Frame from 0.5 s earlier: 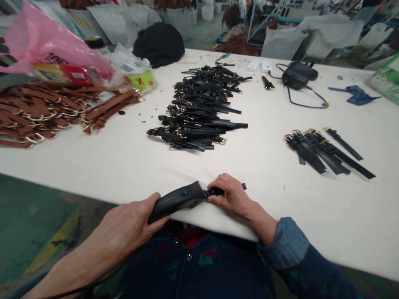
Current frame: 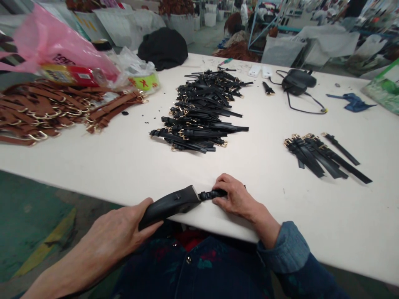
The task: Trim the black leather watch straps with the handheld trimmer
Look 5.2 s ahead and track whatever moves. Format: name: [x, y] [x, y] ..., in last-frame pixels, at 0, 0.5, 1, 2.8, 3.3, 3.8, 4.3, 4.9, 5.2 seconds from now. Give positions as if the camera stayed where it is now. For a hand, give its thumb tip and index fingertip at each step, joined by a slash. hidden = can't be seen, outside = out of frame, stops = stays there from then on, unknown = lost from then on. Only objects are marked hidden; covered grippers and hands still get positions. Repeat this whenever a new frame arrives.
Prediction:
black handheld electric trimmer: [169, 207] [172, 205] [172, 206] hidden hidden hidden [154, 198] [150, 200] [145, 204]
black leather strap with gold buckle: hidden hidden hidden hidden hidden [215, 180] [195, 180] [179, 159] [196, 183]
black leather strap with gold buckle: hidden hidden hidden hidden hidden [197, 166] [189, 154] stops
right hand: [217, 200]/[214, 195] [215, 200]/[212, 194] [206, 204]/[206, 197] [261, 144]/[260, 137] [190, 149]/[194, 149] [230, 183]/[222, 178] [205, 191]/[207, 168] [186, 164]/[183, 158] [207, 185]/[198, 179]

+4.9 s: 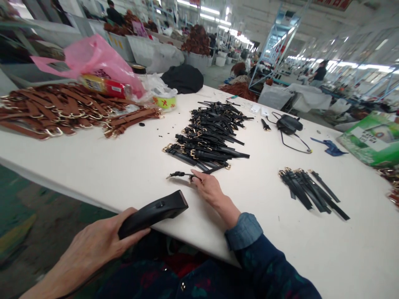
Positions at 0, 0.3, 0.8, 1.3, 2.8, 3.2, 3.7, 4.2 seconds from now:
black handheld electric trimmer: [154, 213] [149, 216] [162, 217] [168, 213] [167, 214] [165, 214] [171, 207] [170, 204]
black leather strap with gold buckle: [188, 175] [199, 200] [214, 213] [217, 212] [216, 214] [211, 213] [216, 213] [216, 213]
left hand: [144, 226]/[137, 223] [139, 229]/[132, 226] [151, 229]/[145, 223] [158, 222]/[150, 220] [156, 227]/[150, 220] [152, 226]/[146, 222] [160, 215]/[159, 207] [157, 206]/[160, 201]
right hand: [195, 180]/[192, 174] [212, 203]/[203, 197] [203, 222]/[204, 211] [199, 219]/[204, 212] [201, 217]/[203, 219] [201, 207]/[202, 210] [201, 203]/[201, 206] [201, 203]/[201, 207]

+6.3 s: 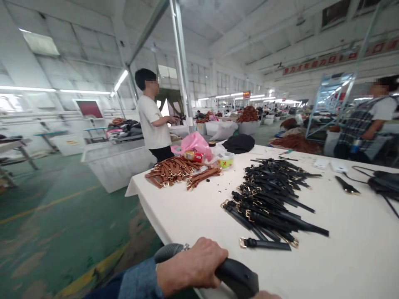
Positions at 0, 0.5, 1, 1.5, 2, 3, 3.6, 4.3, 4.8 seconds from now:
black handheld electric trimmer: [232, 274] [224, 269] [224, 268] [227, 271] [229, 279] [239, 298] [248, 295] [225, 282] [228, 269]
left hand: [217, 290]/[220, 270] [208, 276]/[219, 259] [216, 276]/[216, 266] [217, 276]/[214, 264] [214, 283]/[213, 276] outside/[223, 293] outside/[231, 291] [221, 296]/[213, 275] [225, 282]/[212, 269]

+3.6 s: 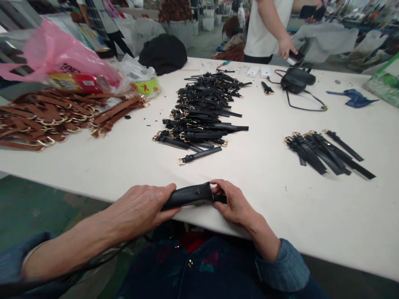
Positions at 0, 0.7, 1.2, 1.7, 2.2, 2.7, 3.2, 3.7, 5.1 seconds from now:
black handheld electric trimmer: [185, 197] [164, 199] [165, 190] [178, 191] [180, 205] [183, 192] [170, 195] [164, 201] [178, 204]
black leather strap with gold buckle: [220, 199] [215, 198] [210, 198] [212, 198] [216, 198] [215, 198] [214, 199] [210, 200] [216, 203]
left hand: [177, 207]/[169, 202] [159, 211]/[152, 201] [161, 201]/[151, 197] [172, 202]/[161, 196] [172, 216]/[161, 214] [179, 202]/[169, 193] [167, 208]/[158, 201] [159, 212]/[151, 207] [171, 217]/[164, 209]
right hand: [218, 205]/[210, 183] [217, 205]/[210, 188] [212, 204]/[209, 195] [212, 203]/[210, 197] [214, 204]/[210, 198] [213, 203]/[210, 197] [214, 204]/[210, 198] [210, 203]/[207, 197] [216, 208]/[215, 199]

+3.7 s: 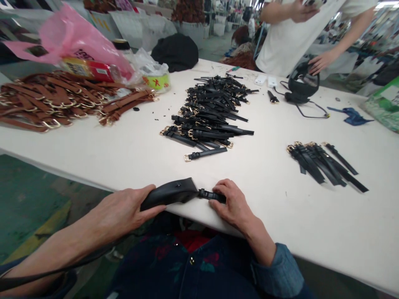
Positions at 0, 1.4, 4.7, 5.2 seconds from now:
black handheld electric trimmer: [169, 194] [183, 199] hidden hidden
black leather strap with gold buckle: [216, 197] [222, 200] [311, 159] [319, 169]
left hand: [165, 204]/[156, 199] [177, 210]/[169, 202] unknown
right hand: [213, 201]/[211, 195] [218, 206]/[218, 196] [301, 160]/[305, 159] [210, 155]/[204, 150]

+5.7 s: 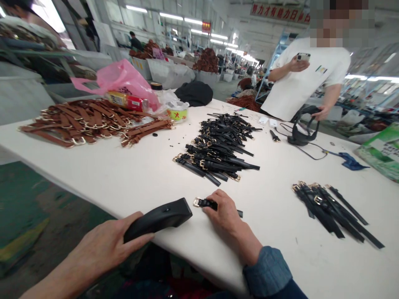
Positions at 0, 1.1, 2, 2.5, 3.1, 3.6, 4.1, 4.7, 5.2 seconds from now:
black handheld electric trimmer: hidden [181, 218] [179, 206] [180, 210] [184, 208] [178, 204] [175, 214] [170, 220] [170, 222]
black leather strap with gold buckle: [215, 207] [216, 215] [218, 218] [221, 217] [221, 223] [219, 224] [223, 221] [228, 222] [229, 222]
right hand: [206, 209]/[203, 205] [213, 217]/[214, 215] [221, 222]/[215, 215] [213, 213]/[211, 212] [213, 210]/[212, 213] [214, 209]/[212, 211] [212, 217]/[208, 213] [214, 219]/[211, 216] [215, 218]/[209, 220]

